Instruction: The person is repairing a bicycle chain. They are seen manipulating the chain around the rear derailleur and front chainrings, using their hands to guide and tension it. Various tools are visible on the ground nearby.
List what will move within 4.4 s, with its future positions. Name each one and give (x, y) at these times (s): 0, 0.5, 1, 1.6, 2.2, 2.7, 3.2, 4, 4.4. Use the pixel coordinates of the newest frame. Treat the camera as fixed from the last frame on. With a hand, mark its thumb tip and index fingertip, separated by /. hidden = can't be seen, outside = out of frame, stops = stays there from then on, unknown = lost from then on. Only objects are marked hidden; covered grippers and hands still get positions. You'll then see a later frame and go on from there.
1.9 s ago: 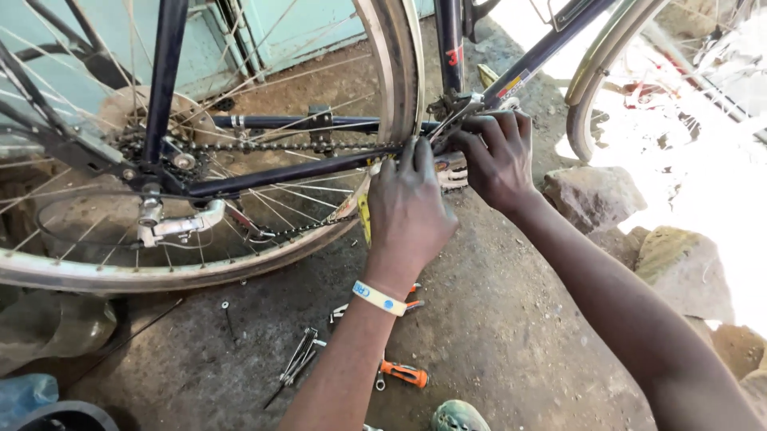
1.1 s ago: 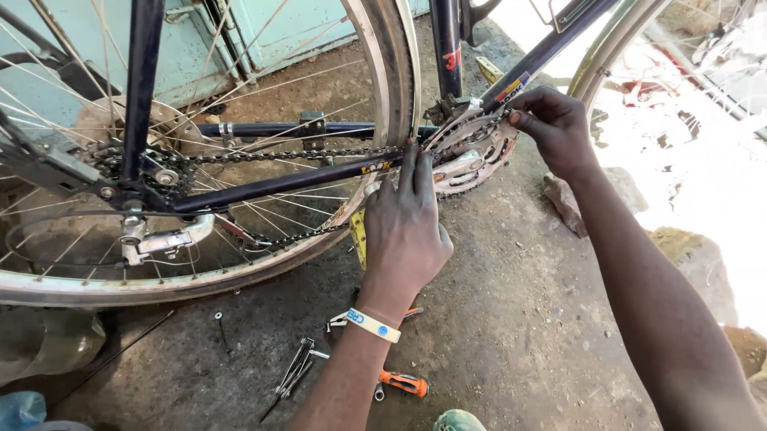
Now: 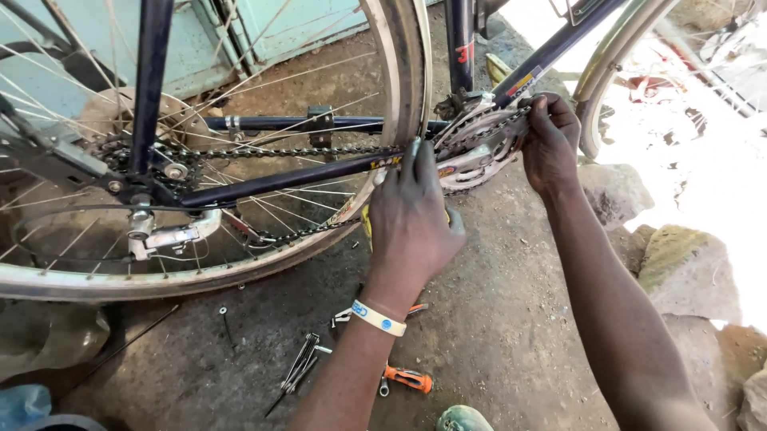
bicycle chain: (336, 151) (315, 146) (315, 151) (325, 148) (327, 149) (330, 149) (331, 147) (322, 151) (317, 147)
left hand: (434, 214)/(423, 145) (420, 197)/(406, 169) (219, 248)/(216, 244) (255, 212)/(254, 224) (259, 215)/(251, 225) (246, 230)/(238, 239) (248, 233)/(240, 241) (243, 234)/(237, 242) (241, 237)/(235, 244)
right hand: (542, 97)/(534, 102) (471, 117)/(473, 141) (465, 130)/(462, 137) (488, 111)/(482, 134) (471, 123)/(477, 141) (479, 121)/(478, 134) (479, 136)/(482, 148) (463, 149)/(468, 157) (471, 139)/(472, 148)

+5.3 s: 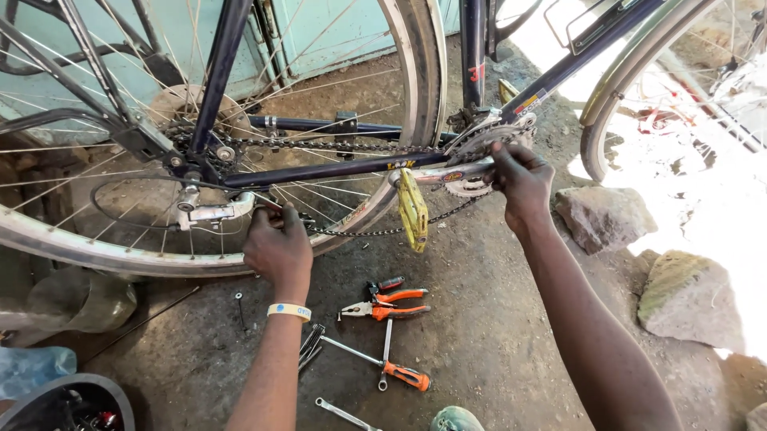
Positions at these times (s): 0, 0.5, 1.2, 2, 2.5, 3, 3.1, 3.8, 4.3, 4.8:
bicycle chain: (355, 147) (359, 147) (361, 145) (357, 144) (357, 144) (346, 135) (338, 143) (347, 139) (355, 134) (354, 145)
silver rear derailleur: (216, 212) (221, 208) (218, 206) (218, 208) (209, 211) (195, 209) (186, 198) stops
left hand: (288, 207)/(281, 217) (292, 206)/(285, 213) (283, 208)/(274, 215) (287, 207)/(275, 217) (256, 223)/(238, 223) (278, 224)/(222, 215) (317, 227)/(270, 217) (464, 157)/(459, 137) (468, 174)/(464, 156) (451, 187)/(445, 176)
right hand: (496, 143)/(497, 153) (537, 140)/(544, 114) (543, 164)/(549, 150) (525, 193)/(529, 183) (493, 226)/(490, 202) (474, 167)/(482, 155) (461, 161)/(466, 162) (476, 141)/(472, 148) (465, 150)/(465, 155) (470, 164)/(466, 174)

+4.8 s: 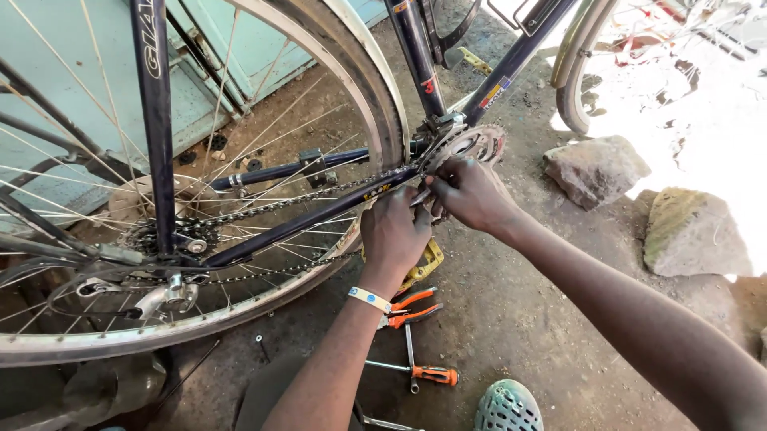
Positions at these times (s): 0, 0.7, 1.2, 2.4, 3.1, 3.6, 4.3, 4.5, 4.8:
bicycle chain: (312, 195) (282, 204) (279, 213) (283, 209) (306, 198) (288, 203) (297, 194) (302, 195) (304, 198)
left hand: (421, 211)/(414, 197) (383, 169)/(389, 156) (384, 184)/(377, 179) (395, 183)/(388, 185) (425, 232)/(413, 215) (426, 178)/(416, 153) (441, 184)/(422, 143) (444, 181)/(423, 145) (422, 169)/(421, 148)
right hand: (435, 183)/(434, 191) (422, 161)/(427, 180) (421, 179)/(435, 184) (423, 173)/(430, 183) (427, 188)/(426, 178) (457, 79)/(448, 109) (443, 95)/(439, 118) (443, 90)/(436, 117) (439, 111)/(443, 121)

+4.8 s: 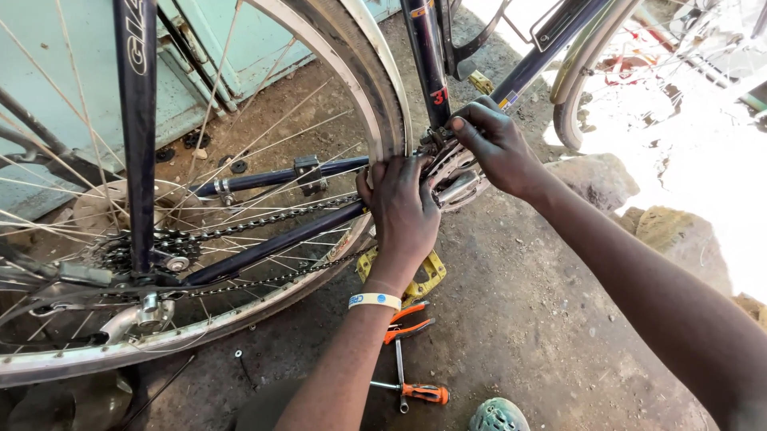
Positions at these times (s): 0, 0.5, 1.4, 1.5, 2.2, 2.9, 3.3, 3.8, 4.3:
bicycle chain: (306, 210) (295, 211) (297, 211) (298, 208) (286, 210) outside outside hidden hidden
dark blue bicycle: (441, 134) (441, 134) (441, 134) (441, 134) (441, 134) (441, 134) (441, 134) outside outside
left hand: (428, 180)/(428, 159) (435, 179)/(427, 162) (429, 178)/(426, 162) (429, 179)/(426, 167) (429, 178)/(426, 169) outside unknown
right hand: (450, 121)/(452, 132) (451, 123)/(469, 140) (466, 147)/(470, 137) (466, 148)/(471, 139) (481, 129)/(490, 115) outside unknown

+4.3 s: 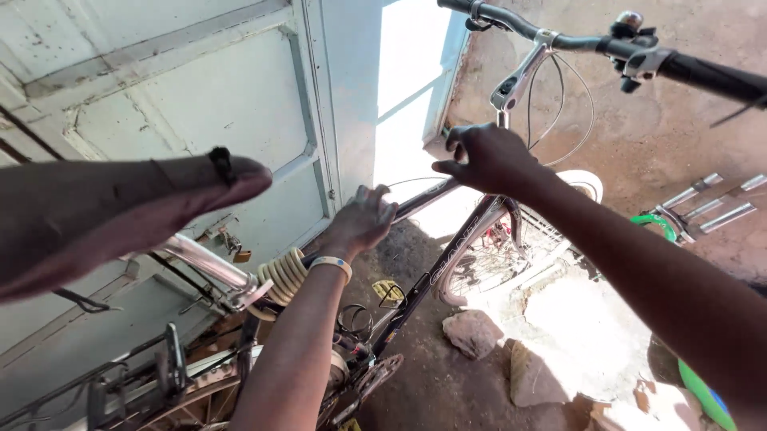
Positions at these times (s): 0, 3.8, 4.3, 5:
dark blue bicycle: (372, 323) (422, 289) (419, 283) (400, 276)
left hand: (395, 203)/(386, 194) (393, 215)/(397, 210) (392, 211)/(394, 209) (400, 181)/(392, 174)
right hand: (441, 169)/(453, 153) outside unknown

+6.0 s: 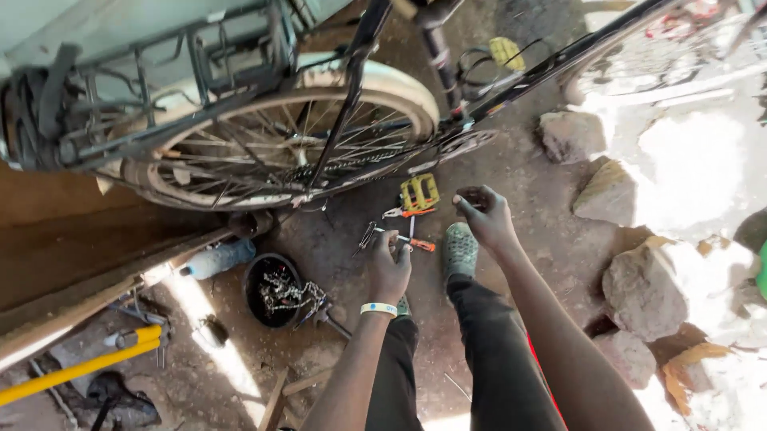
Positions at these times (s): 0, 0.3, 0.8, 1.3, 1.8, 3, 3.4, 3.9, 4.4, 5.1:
bicycle chain: (366, 159) (366, 159) (366, 159) (417, 271) (402, 268) (396, 249) (398, 245) (395, 248) (398, 248) (392, 253)
left hand: (408, 249)/(400, 234) (403, 249)/(395, 237) (363, 255)/(346, 253) (334, 292)/(322, 291) (322, 309)/(315, 298) (425, 284)/(426, 279) (461, 271)/(454, 259) (444, 286)/(443, 273) (418, 281)/(408, 266) (340, 294)/(337, 293)
right hand: (455, 198)/(461, 196) (450, 197)/(459, 195) (458, 227)/(464, 225) (476, 264)/(474, 266) (464, 256)/(462, 255) (471, 229)/(470, 234) (464, 232)/(465, 234) (464, 241)/(467, 240) (470, 240)/(473, 238) (460, 247)/(464, 243)

